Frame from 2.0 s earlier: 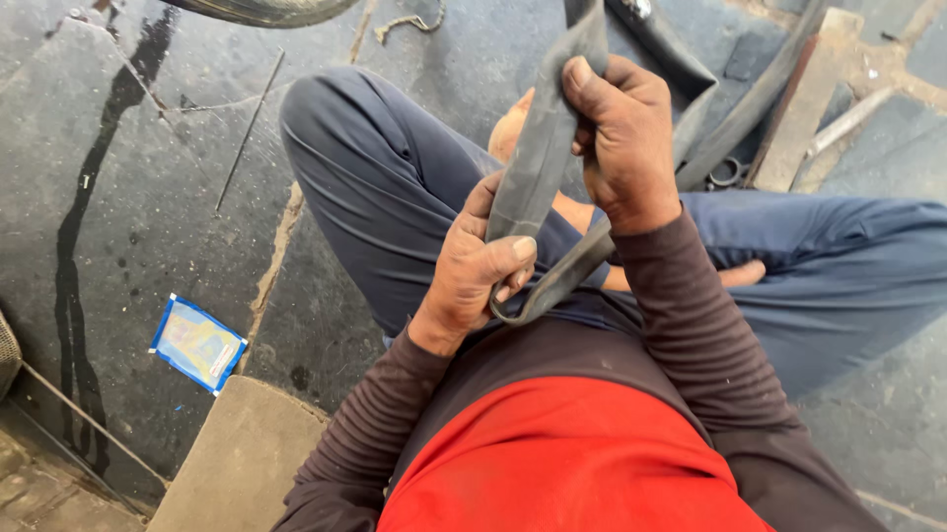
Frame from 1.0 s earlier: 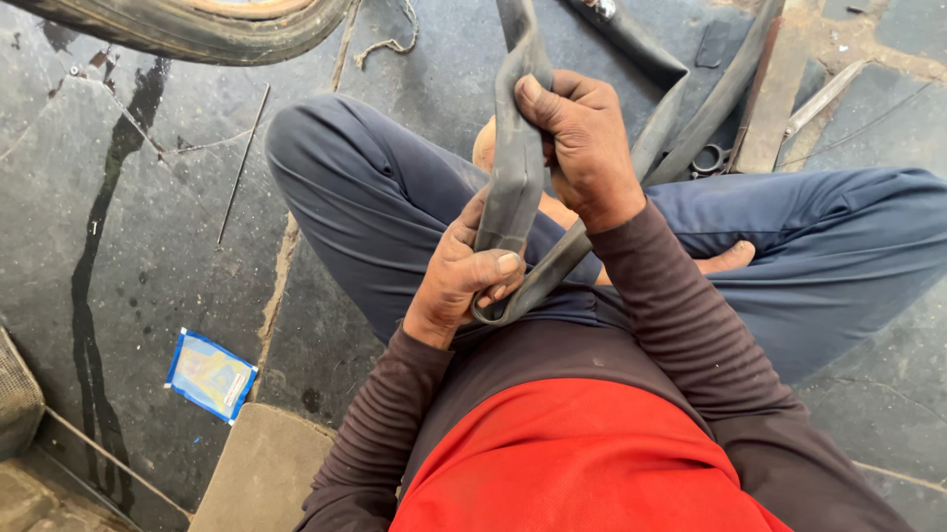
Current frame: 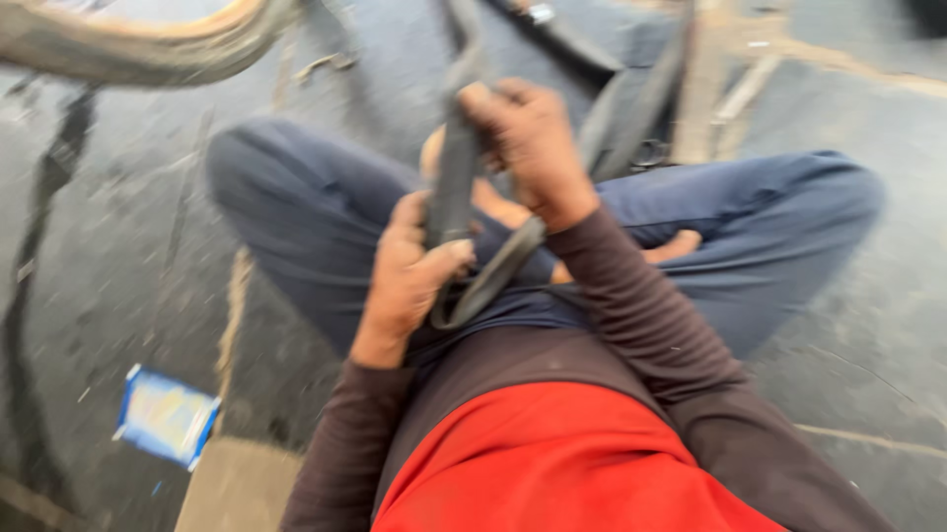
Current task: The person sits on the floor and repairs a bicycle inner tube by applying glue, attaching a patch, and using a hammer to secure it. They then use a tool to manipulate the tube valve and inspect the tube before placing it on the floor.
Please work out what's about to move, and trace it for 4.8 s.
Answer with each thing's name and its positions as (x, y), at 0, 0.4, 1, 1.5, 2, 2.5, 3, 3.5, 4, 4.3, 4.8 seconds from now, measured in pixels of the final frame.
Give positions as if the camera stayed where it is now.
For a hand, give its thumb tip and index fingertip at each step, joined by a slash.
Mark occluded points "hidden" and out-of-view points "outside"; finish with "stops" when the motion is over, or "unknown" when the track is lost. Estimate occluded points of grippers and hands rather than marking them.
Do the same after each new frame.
grey bicycle inner tube: (454, 185) (443, 172) (449, 168) (446, 168) (451, 168) (458, 179) (453, 175) (463, 174) (459, 173) (447, 206) (409, 170)
small black rubber patch: (641, 44) (653, 41) (663, 38) (505, 127) (464, 161) (462, 171) (458, 170) (468, 179) (457, 159) (440, 174) (402, 206)
left hand: (466, 245)/(450, 197) (464, 235)/(449, 162) (479, 231)/(461, 139) (483, 227)/(451, 125) (480, 228)/(464, 146) (460, 191)/(467, 159) (470, 199)/(473, 165) (460, 208)/(450, 125) (353, 191)/(441, 145) (355, 187)/(425, 152) (343, 196)/(387, 148)
right hand: (478, 93)/(473, 113) (656, 30)/(652, 11) (668, 37)/(680, 22) (535, 153)/(537, 146) (482, 194)/(480, 181) (489, 162)/(483, 128) (473, 173)/(469, 144) (475, 154)/(473, 162) (450, 177)/(462, 159) (436, 185)/(449, 142) (413, 220)/(404, 217)

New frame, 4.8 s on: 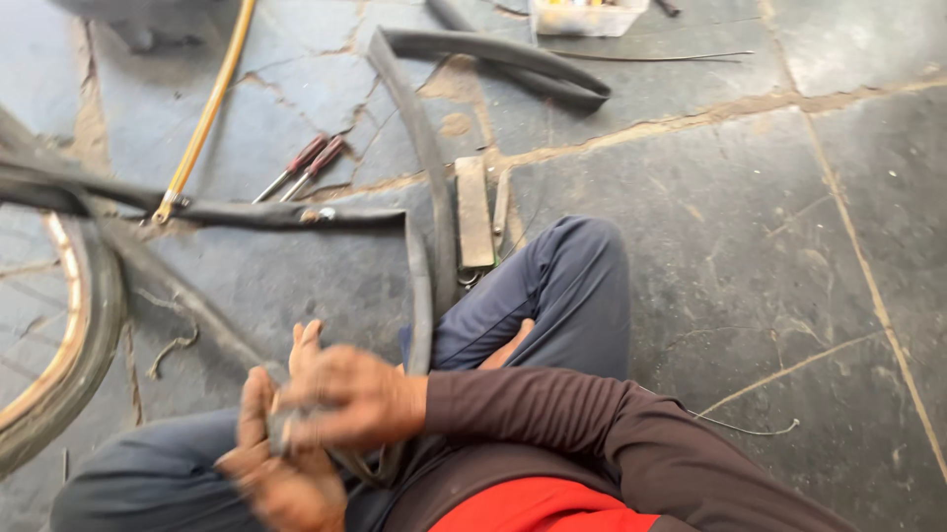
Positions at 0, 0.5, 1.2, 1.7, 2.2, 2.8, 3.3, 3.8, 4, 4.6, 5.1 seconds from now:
grey bicycle inner tube: (274, 396) (296, 413) stops
small black rubber patch: (278, 432) (278, 441) (311, 438) (324, 404) (338, 398) hidden hidden (422, 317) (421, 293) (425, 310) (425, 308)
red and yellow glue tube: hidden hidden (637, 39) (676, 45) (726, 53) (430, 279) (405, 287) (480, 271) (499, 276) (488, 288) (494, 283)
small black glue cap: hidden hidden (672, 23) hidden hidden hidden hidden (420, 283) (401, 249) stops
clear plastic container with packets: (587, 13) (587, 13) (582, 35) (617, 64) stops
left hand: (228, 449)/(258, 380) (244, 422)/(272, 410) (282, 408)/(320, 392) (288, 387)/(314, 356) (317, 369)/(337, 345) (371, 296)/(368, 280) (337, 287)/(343, 291) (405, 272)/(408, 265) (380, 259)/(397, 248) (385, 259)/(402, 240) (384, 259)/(401, 240)
right hand: (309, 429)/(296, 432) (499, 86)/(523, 49) (607, 74)/(612, 75) (643, 96)/(653, 83) (734, 43)/(714, 46) (469, 253)/(435, 257) (422, 282)/(396, 267) (497, 261)/(474, 249) (516, 269)/(489, 251) (497, 286)/(482, 261) (502, 276)/(490, 256)

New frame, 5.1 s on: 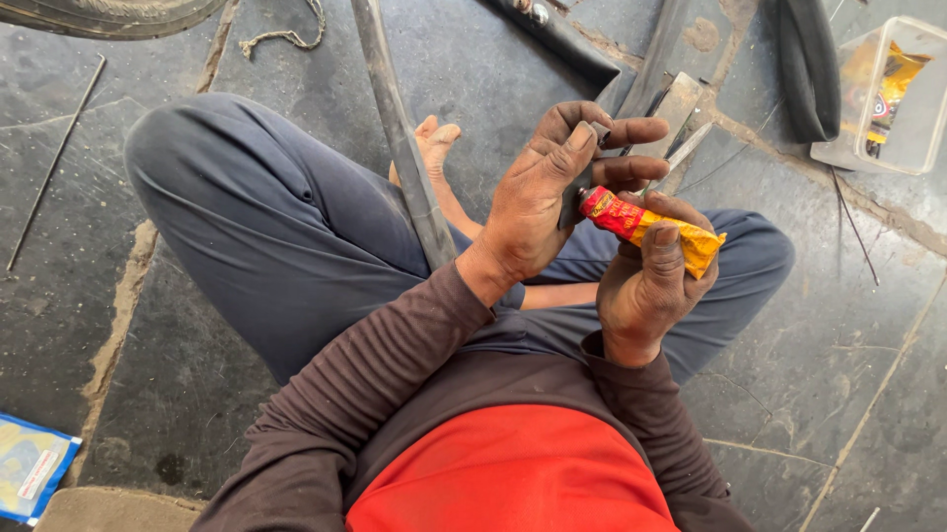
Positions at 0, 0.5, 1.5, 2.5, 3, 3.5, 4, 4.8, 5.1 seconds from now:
small black rubber patch: (571, 204) (565, 200) (550, 208) (534, 179) (504, 139) (557, 170) (549, 187) (543, 183) (433, 140)
red and yellow glue tube: (651, 229) (641, 228) (665, 187) (618, 164) (822, 193) (597, 301) (584, 308) (568, 267) (580, 239)
small black glue cap: (599, 132) (589, 132) (584, 150) (562, 128) (732, 170) hidden hidden hidden hidden
left hand: (575, 127)/(604, 120) (566, 126)/(592, 124) (563, 148)/(578, 139) (549, 110)/(574, 110) (467, 23)/outside (451, 48)/(624, 10) (464, 59)/(636, 35) (464, 75)/(597, 41) (400, 22)/outside
right hand: (673, 230)/(663, 201) (653, 222)/(642, 203) (681, 192)/(671, 161) (627, 164)/(621, 133) (836, 172)/(817, 146) (544, 333)/(589, 200) (538, 342)/(555, 201) (531, 304)/(567, 162) (543, 273)/(528, 198)

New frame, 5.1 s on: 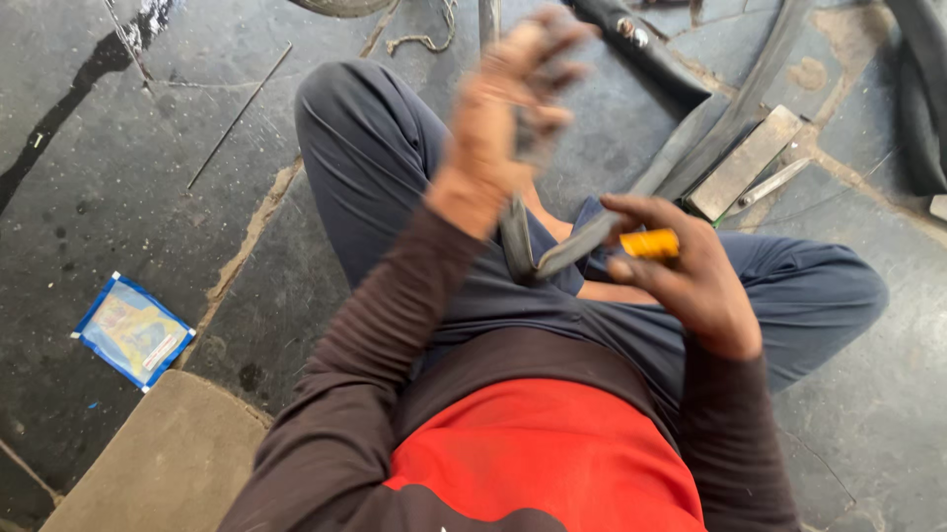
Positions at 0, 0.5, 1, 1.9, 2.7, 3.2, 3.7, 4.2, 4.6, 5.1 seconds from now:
grey bicycle inner tube: (511, 222) (514, 195) (516, 189) (520, 191) (511, 201) (516, 197) (514, 193) stops
red and yellow glue tube: (648, 244) (560, 211) (571, 171) (575, 155) (625, 202) (611, 236) (641, 210) (639, 165) (632, 138) (638, 147)
small black glue cap: hidden hidden hidden hidden (558, 226) (537, 277) hidden hidden hidden hidden
left hand: (515, 29)/(548, 12) (498, 188)/(500, 138) (533, 226)/(530, 168) (518, 245)/(525, 206) (537, 279)/(532, 255) (540, 288)/(531, 277) (532, 259)/(537, 291) (536, 264)/(554, 289) (545, 276)/(548, 296) (538, 275)/(546, 293)
right hand: (605, 271)/(602, 200) (538, 235)/(556, 158) (564, 142)/(539, 153) (540, 145)/(543, 142) (677, 171)/(611, 173) (645, 210)/(600, 220) (688, 175)/(632, 192) (666, 138)/(636, 151) (645, 108)/(623, 125) (644, 122)/(629, 134)

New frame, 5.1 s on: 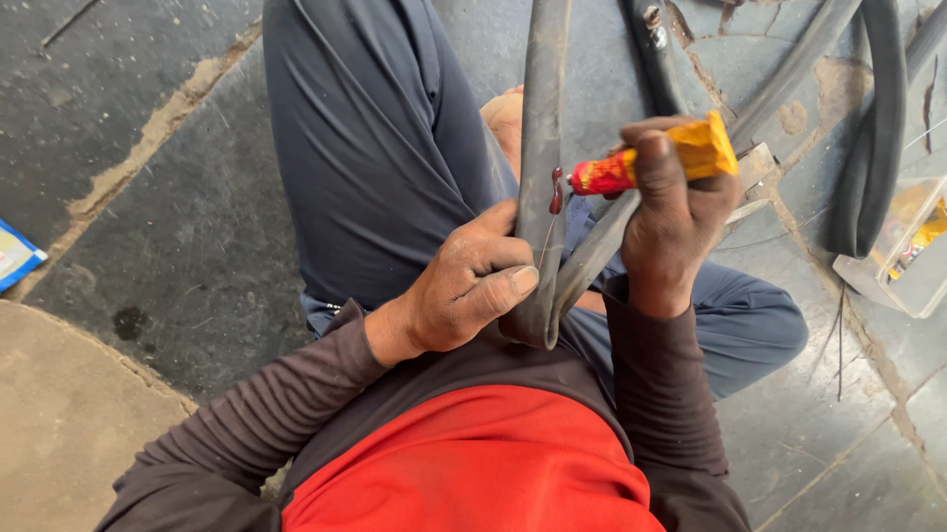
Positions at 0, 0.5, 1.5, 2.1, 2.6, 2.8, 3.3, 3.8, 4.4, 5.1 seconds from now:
grey bicycle inner tube: (542, 192) (534, 182) (525, 182) (492, 167) (500, 193) (514, 204) (501, 213) (492, 220) (483, 233) (478, 227)
red and yellow glue tube: (651, 161) (614, 251) (617, 258) (582, 223) (629, 243) (585, 276) (579, 262) (575, 273) (553, 247) (534, 273)
small black glue cap: hidden hidden (538, 255) (531, 212) hidden hidden hidden hidden hidden hidden
left hand: (524, 279)/(519, 292) (531, 264)/(519, 275) (529, 264)/(522, 254) (512, 231)/(463, 155) (478, 271)/(500, 162) (488, 292)/(515, 177) (484, 303)/(505, 185) (479, 312)/(504, 192) (465, 306)/(488, 191) (457, 310)/(483, 195)
right hand: (669, 139)/(643, 143) (631, 261)/(606, 239) (633, 264)/(610, 241) (609, 214)/(580, 202) (588, 216)/(588, 189) (550, 229)/(542, 210) (538, 216)/(522, 197) (531, 237)/(511, 224) (540, 213)/(512, 180) (504, 247)/(481, 229)

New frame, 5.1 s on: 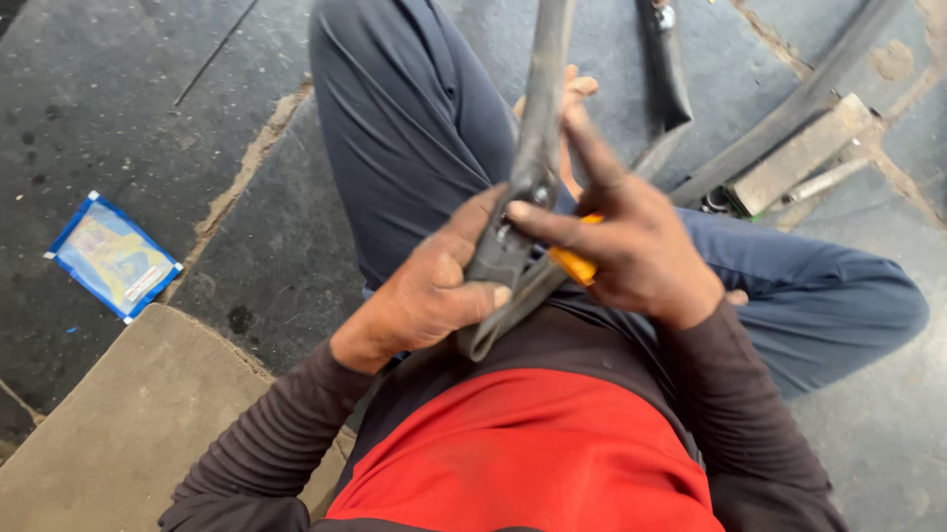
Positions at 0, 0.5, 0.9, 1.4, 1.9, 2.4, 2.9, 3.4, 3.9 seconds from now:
grey bicycle inner tube: (516, 214) (515, 207) (515, 213) (513, 201) (502, 195) (501, 189) (507, 202) (499, 190) (507, 188)
red and yellow glue tube: (576, 256) (563, 270) (563, 254) (541, 271) (617, 256) (719, 183) (680, 179) (675, 175) (665, 177)
small black glue cap: hidden hidden hidden hidden hidden (662, 186) (610, 174) (613, 167) (602, 171)
left hand: (499, 295)/(522, 184) (496, 288)/(518, 182) (497, 287)/(517, 185) (495, 286)/(520, 183) (495, 277)/(514, 171) (500, 269)/(494, 159) (501, 285)/(468, 148) (498, 268)/(454, 135) (501, 272)/(503, 171)
right hand: (546, 233)/(516, 214) (540, 251)/(507, 230) (541, 224)/(509, 205) (523, 247)/(492, 225) (579, 229)/(560, 214) (784, 160)/(708, 152) (699, 168)/(662, 157) (694, 165)/(659, 155) (682, 165)/(650, 155)

